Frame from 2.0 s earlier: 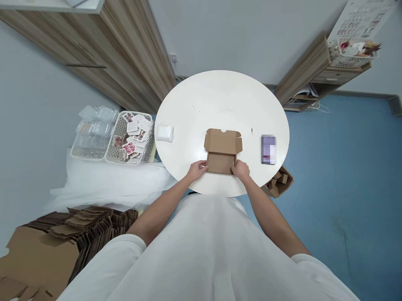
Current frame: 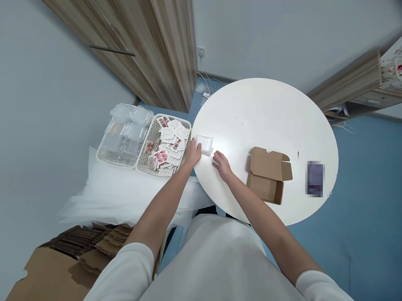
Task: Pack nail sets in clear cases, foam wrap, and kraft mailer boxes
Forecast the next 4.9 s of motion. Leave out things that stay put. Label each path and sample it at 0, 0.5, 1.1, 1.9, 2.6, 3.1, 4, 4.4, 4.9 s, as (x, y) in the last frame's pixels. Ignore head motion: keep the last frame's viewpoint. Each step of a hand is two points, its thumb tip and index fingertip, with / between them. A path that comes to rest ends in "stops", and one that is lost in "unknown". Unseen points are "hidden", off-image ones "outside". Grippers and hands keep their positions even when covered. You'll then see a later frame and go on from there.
white foam-wrapped packet: (204, 145) (205, 146) (221, 160) (269, 189) (267, 185) (269, 186) (272, 186) (272, 186) hidden
left hand: (201, 144)/(196, 138) (203, 149)/(199, 141) (217, 162)/(215, 158) (259, 189)/(258, 183) (259, 194)/(258, 188) (259, 194)/(258, 191) (258, 149)/(258, 158) (254, 160)/(261, 165) (253, 183)/(247, 172)
right hand: (216, 154)/(216, 151) (210, 152)/(214, 148) (228, 165)/(231, 162) (275, 195)/(274, 189) (269, 194)/(266, 191) (270, 194)/(267, 190) (306, 163)/(288, 165) (312, 178)/(289, 174) (284, 193)/(282, 185)

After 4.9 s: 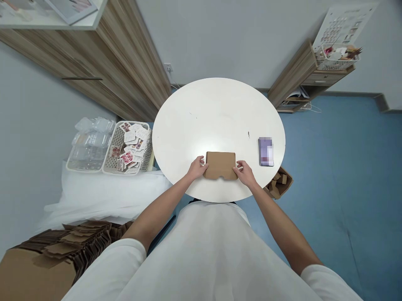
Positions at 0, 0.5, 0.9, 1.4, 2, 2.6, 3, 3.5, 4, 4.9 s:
brown kraft mailer box: (220, 165) (221, 165) (220, 165) (220, 168) (220, 163) (220, 163) (220, 163) (220, 164) (222, 163) (227, 171)
left hand: (208, 165)/(204, 158) (210, 171)/(207, 160) (214, 178)/(209, 163) (209, 170)/(208, 162) (209, 163)/(206, 154) (209, 163)/(208, 156) (207, 158)/(208, 160) (208, 164)/(205, 159) (212, 173)/(208, 163) (220, 172)/(215, 164)
right hand: (235, 168)/(236, 163) (232, 175)/(235, 165) (229, 183)/(231, 169) (237, 169)/(233, 162) (236, 156)/(241, 166) (235, 157)/(237, 165) (236, 161)/(233, 157) (235, 166)/(233, 159) (236, 170)/(236, 166) (240, 179)/(243, 172)

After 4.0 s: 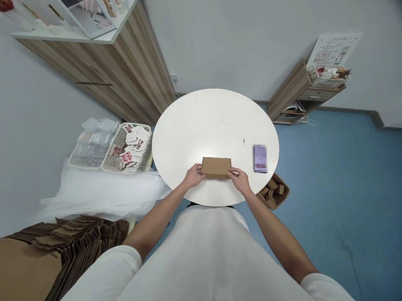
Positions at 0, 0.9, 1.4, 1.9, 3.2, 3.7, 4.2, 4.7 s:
brown kraft mailer box: (216, 167) (221, 175) (269, 192) (320, 202) hidden hidden hidden hidden
left hand: (206, 176)/(203, 166) (213, 175)/(209, 168) (262, 189)/(259, 176) (314, 203)/(309, 190) (173, 192)/(172, 186) (140, 178)/(138, 173) (124, 145)/(124, 143) (126, 140)/(129, 137)
right hand: (229, 174)/(229, 171) (233, 183)/(237, 177) (281, 202)/(285, 200) (324, 213)/(328, 212) (185, 187)/(185, 185) (157, 170)/(157, 167) (132, 144)/(136, 140) (129, 143)/(136, 138)

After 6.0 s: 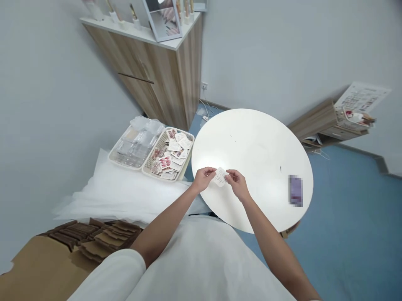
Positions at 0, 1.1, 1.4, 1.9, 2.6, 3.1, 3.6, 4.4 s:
card of pink press-on nails: (220, 176) (248, 194) (251, 193) (250, 194) (236, 192) (214, 185) (206, 174) (203, 164)
left hand: (217, 173)/(218, 172) (243, 198)/(246, 197) (243, 196)/(242, 188) (243, 199)/(244, 191) (233, 203)/(233, 184) (208, 190)/(211, 178) (200, 180)/(202, 169) (201, 177)/(201, 169)
right hand: (226, 176)/(226, 173) (257, 198)/(253, 189) (259, 198)/(257, 188) (256, 202)/(257, 189) (242, 205)/(244, 186) (219, 192)/(219, 179) (212, 181)/(212, 169) (202, 180)/(205, 172)

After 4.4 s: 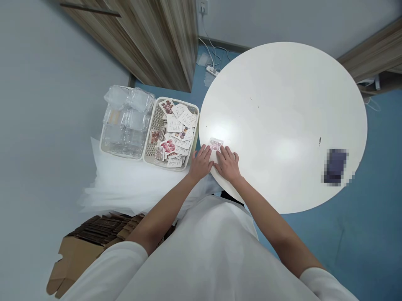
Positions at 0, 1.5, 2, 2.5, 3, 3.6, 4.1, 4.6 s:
clear plastic case: hidden hidden hidden hidden hidden (134, 128) (136, 127) (128, 137)
left hand: (213, 161)/(213, 151) (213, 169)/(212, 157) (208, 199)/(206, 189) (168, 237)/(160, 214) (140, 215)/(135, 191) (138, 131)/(130, 125) (138, 128)/(135, 124) (125, 145)/(122, 145)
right hand: (215, 164)/(217, 153) (235, 179)/(234, 167) (236, 187)/(230, 178) (192, 197)/(185, 190) (167, 179)/(160, 170) (140, 138)/(141, 123) unknown

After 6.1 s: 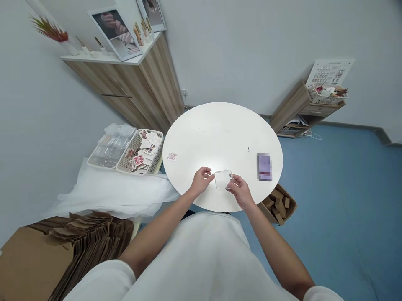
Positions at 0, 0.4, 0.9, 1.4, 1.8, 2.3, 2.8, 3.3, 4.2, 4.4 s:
clear plastic case: (223, 179) (228, 171) (224, 170) (227, 171) (228, 173) (226, 174) (228, 177) (227, 178) (227, 173) (226, 172)
left hand: (216, 176)/(213, 173) (227, 172)/(228, 170) (219, 168)/(223, 171) (219, 178)/(218, 163) (223, 186)/(224, 163) (222, 187)/(224, 166) (225, 188)/(226, 169) (225, 190)/(227, 170) (224, 185)/(224, 167) (220, 180)/(220, 167)
right hand: (230, 183)/(230, 176) (228, 177)/(228, 168) (233, 174)/(234, 169) (234, 175)/(236, 173) (236, 176)/(237, 176) (229, 187)/(231, 175) (229, 188)/(233, 178) (229, 190)/(233, 180) (229, 184)/(232, 174) (228, 182)/(231, 172)

